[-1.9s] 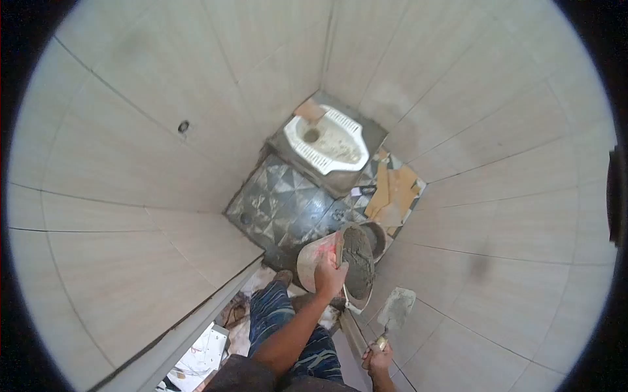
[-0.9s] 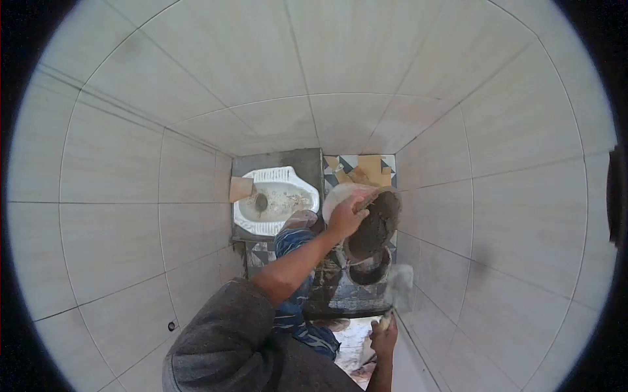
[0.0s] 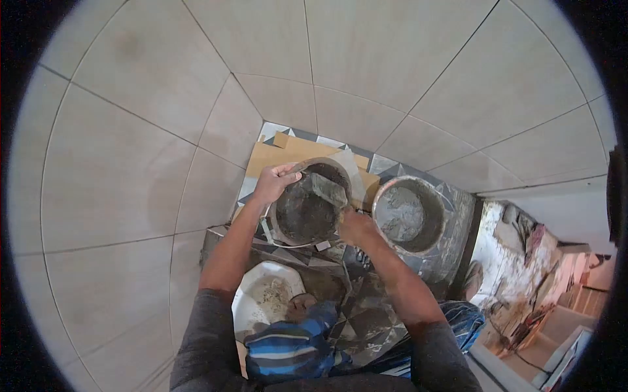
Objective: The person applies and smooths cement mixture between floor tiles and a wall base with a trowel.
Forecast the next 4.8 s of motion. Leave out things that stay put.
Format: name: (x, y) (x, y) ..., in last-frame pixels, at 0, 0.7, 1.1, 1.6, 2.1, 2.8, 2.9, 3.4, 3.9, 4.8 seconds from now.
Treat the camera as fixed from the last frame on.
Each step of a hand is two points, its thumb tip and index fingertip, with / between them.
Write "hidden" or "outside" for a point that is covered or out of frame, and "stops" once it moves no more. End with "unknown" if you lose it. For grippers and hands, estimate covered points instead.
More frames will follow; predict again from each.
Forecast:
pink bucket of cement mix: (310, 206) (310, 193) (312, 204) (312, 198) (306, 203) (308, 199) (309, 198) (317, 200) stops
metal trowel with wooden handle: (329, 191) (306, 193) (320, 183) (306, 210) (328, 210) (302, 210) (297, 206) (291, 207) (302, 207) (297, 206)
left hand: (300, 177)/(300, 168) (308, 170)/(310, 160) (315, 177)/(315, 169) (306, 178)/(307, 171) (308, 186)/(308, 176) (302, 176)/(305, 168) (302, 177)/(305, 169) (303, 172)/(303, 166) (304, 174)/(304, 169) (305, 182)/(305, 176)
right hand: (340, 224)/(348, 216) (312, 216)/(315, 211) (323, 205)/(325, 200) (313, 234)/(316, 231) (321, 242)/(329, 231) (306, 237)/(312, 227) (307, 241)/(310, 229) (295, 237)/(297, 232) (306, 235)/(304, 238) (316, 228)/(314, 230)

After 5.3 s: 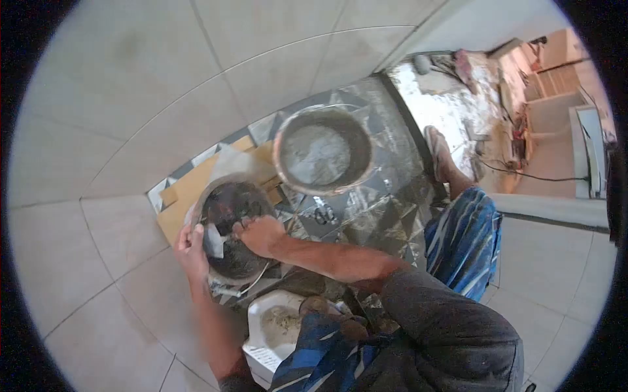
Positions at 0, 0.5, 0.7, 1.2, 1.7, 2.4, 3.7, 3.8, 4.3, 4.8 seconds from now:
pink bucket of cement mix: (234, 227) (223, 231) (228, 224) (234, 225) (234, 225) (245, 217) (239, 223) (239, 221) stops
metal trowel with wooden handle: (214, 240) (261, 217) (330, 156) (394, 121) (406, 109) (409, 100) (421, 85) (417, 94) (396, 110) (416, 135)
left hand: (200, 227)/(197, 222) (179, 229)/(185, 228) (178, 228)/(183, 228) (184, 223)/(188, 228) (184, 227)/(185, 230) (199, 222)/(200, 225) (193, 233)/(193, 232) (192, 229)/(192, 230) (194, 225)/(195, 223) (197, 221)/(199, 226)
right hand: (252, 235)/(246, 225) (312, 237)/(303, 222) (362, 190)/(366, 170) (398, 139)/(402, 138) (407, 129)/(407, 133) (412, 110)/(416, 114) (451, 100)/(445, 94) (439, 119)/(437, 115) (396, 129)/(400, 128) (415, 153)/(414, 154)

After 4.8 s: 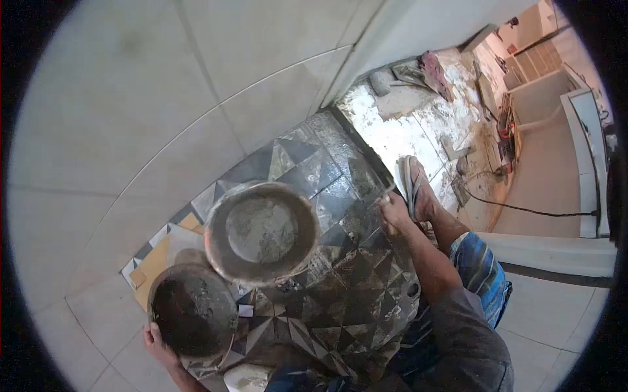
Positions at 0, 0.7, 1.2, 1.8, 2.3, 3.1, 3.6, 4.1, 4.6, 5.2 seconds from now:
pink bucket of cement mix: (192, 312) (164, 334) (163, 329) (169, 322) stops
metal trowel with wooden handle: (378, 179) (193, 309) (240, 313) (252, 310) (386, 214) (305, 207) (187, 331) (222, 316) (184, 318) (218, 319)
left hand: (152, 324)/(157, 324) (132, 331)/(130, 327) (126, 327)/(125, 322) (130, 323)/(130, 318) (130, 320)/(131, 316) (131, 323)/(131, 316) (130, 323)/(127, 322) (130, 326)/(126, 323) (129, 322)/(126, 320) (131, 319)/(125, 318)
right hand: (377, 203)/(378, 203) (221, 328)/(231, 318) (261, 332)/(271, 320) (275, 327)/(284, 319) (382, 243)/(393, 232) (305, 263)/(308, 252) (210, 339)/(227, 339) (249, 328)/(268, 327) (208, 330)/(224, 335) (256, 347)/(254, 333)

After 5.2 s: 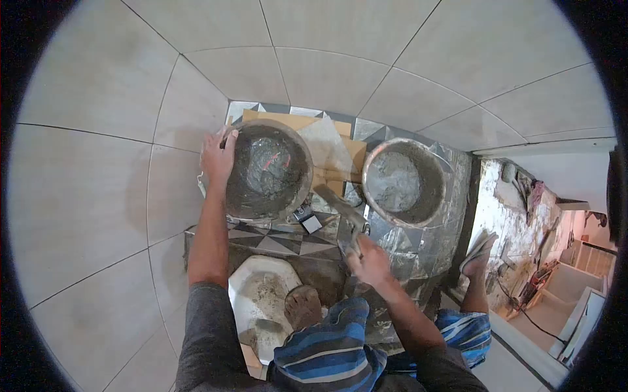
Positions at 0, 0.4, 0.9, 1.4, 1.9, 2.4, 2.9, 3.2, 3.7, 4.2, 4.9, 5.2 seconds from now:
pink bucket of cement mix: (264, 171) (262, 169) (261, 168) (263, 169) (263, 168) (259, 168) (263, 172) (263, 171) (260, 170) (246, 169) stops
metal trowel with wooden handle: (339, 206) (296, 197) (294, 185) (303, 185) (340, 211) (345, 221) (413, 206) (438, 215) (489, 227) (468, 204) (476, 209) (477, 205)
left hand: (235, 135)/(224, 129) (234, 134)/(223, 128) (233, 133)/(222, 130) (234, 133)/(223, 128) (234, 132)/(223, 128) (230, 131)/(221, 127) (232, 134)/(223, 130) (230, 134)/(219, 130) (235, 134)/(227, 130) (221, 133)/(219, 133) (219, 134)/(212, 131) (225, 134)/(217, 133)
right hand: (350, 251)/(355, 240) (331, 218)/(328, 206) (305, 226)/(312, 225) (318, 216)/(319, 227) (356, 241)/(354, 253) (356, 245)/(361, 253) (421, 250)/(411, 276) (444, 255)/(432, 281) (468, 240)/(472, 242) (456, 219)/(457, 222) (465, 222)/(467, 223) (468, 217)/(468, 220)

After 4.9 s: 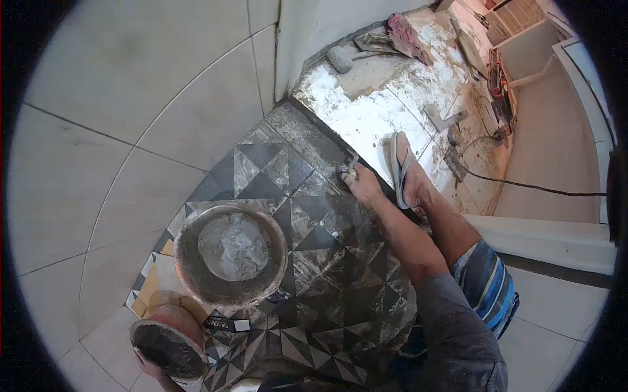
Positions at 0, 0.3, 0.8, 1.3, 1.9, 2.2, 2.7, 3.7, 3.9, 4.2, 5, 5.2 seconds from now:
metal trowel with wooden handle: (342, 146) (335, 147) (330, 136) (318, 134) (328, 148) (322, 140) (334, 134) (324, 113) (314, 127) (327, 135) (328, 139) (345, 151)
right hand: (345, 176)/(352, 170) (339, 174)/(346, 170) (334, 164)/(341, 160) (323, 163)/(331, 157) (329, 174)/(338, 170) (327, 170)/(337, 164) (338, 169)/(347, 165) (325, 154)/(332, 147) (318, 159)/(326, 154) (331, 166)/(337, 161) (329, 171)/(337, 167) (349, 180)/(355, 175)

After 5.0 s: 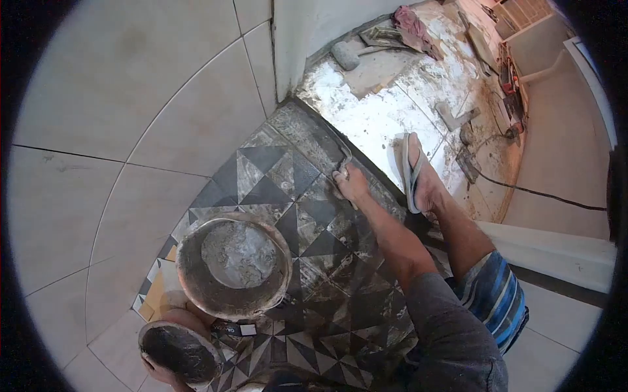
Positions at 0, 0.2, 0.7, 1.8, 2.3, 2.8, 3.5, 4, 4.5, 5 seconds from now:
metal trowel with wooden handle: (335, 140) (353, 154) (351, 159) (337, 136) (331, 125) (331, 126) (326, 125) (331, 139) (341, 136) (360, 146)
right hand: (336, 174)/(345, 170) (357, 185)/(364, 179) (353, 189)/(360, 184) (346, 175)/(351, 170) (336, 162)/(341, 156) (337, 162)/(344, 156) (331, 160)/(339, 152) (335, 172)/(344, 164) (346, 176)/(352, 167) (361, 184)/(368, 179)

